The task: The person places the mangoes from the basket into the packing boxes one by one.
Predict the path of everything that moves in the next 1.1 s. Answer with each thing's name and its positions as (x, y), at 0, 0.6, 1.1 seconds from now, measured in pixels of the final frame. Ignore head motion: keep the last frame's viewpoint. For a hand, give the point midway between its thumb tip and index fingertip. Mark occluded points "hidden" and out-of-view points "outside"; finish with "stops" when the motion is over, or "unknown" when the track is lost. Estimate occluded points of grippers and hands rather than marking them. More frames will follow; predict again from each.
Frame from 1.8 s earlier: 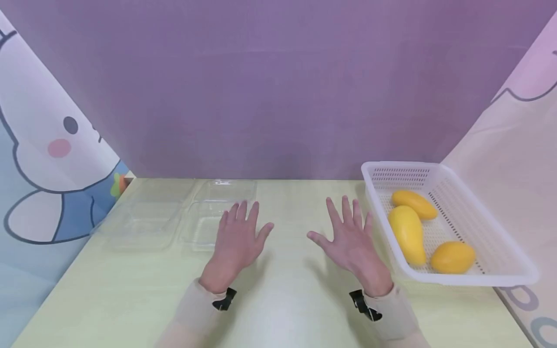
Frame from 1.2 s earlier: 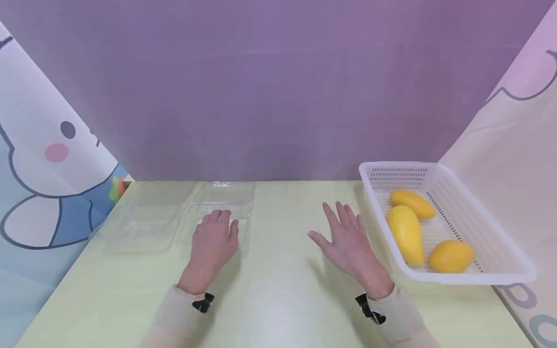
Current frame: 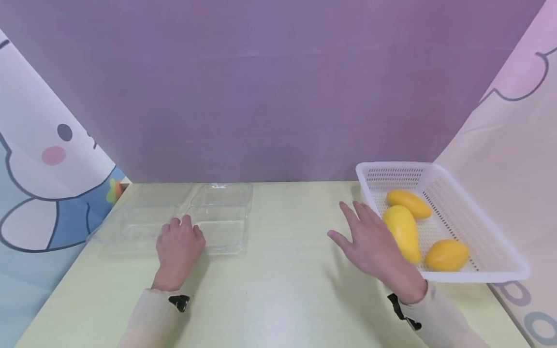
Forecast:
right hand: (335, 217) (352, 212) (374, 206)

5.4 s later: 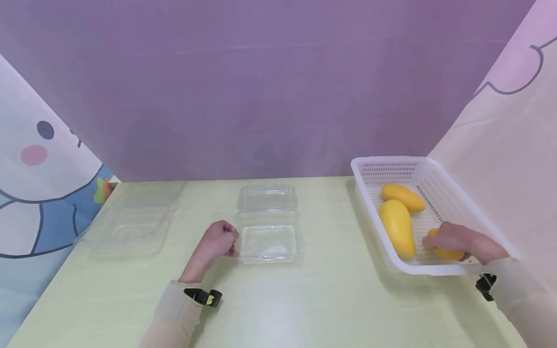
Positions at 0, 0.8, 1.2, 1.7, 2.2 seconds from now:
plump oval yellow mango: (446, 246) (439, 235) (433, 230) (425, 222) hidden
right hand: (430, 245) (429, 225) (424, 218) (414, 210) unknown

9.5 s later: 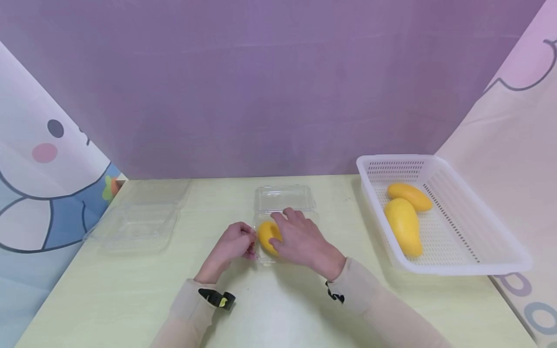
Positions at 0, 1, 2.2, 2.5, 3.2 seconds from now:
right hand: (268, 229) (294, 219) (329, 205) (337, 201) unknown

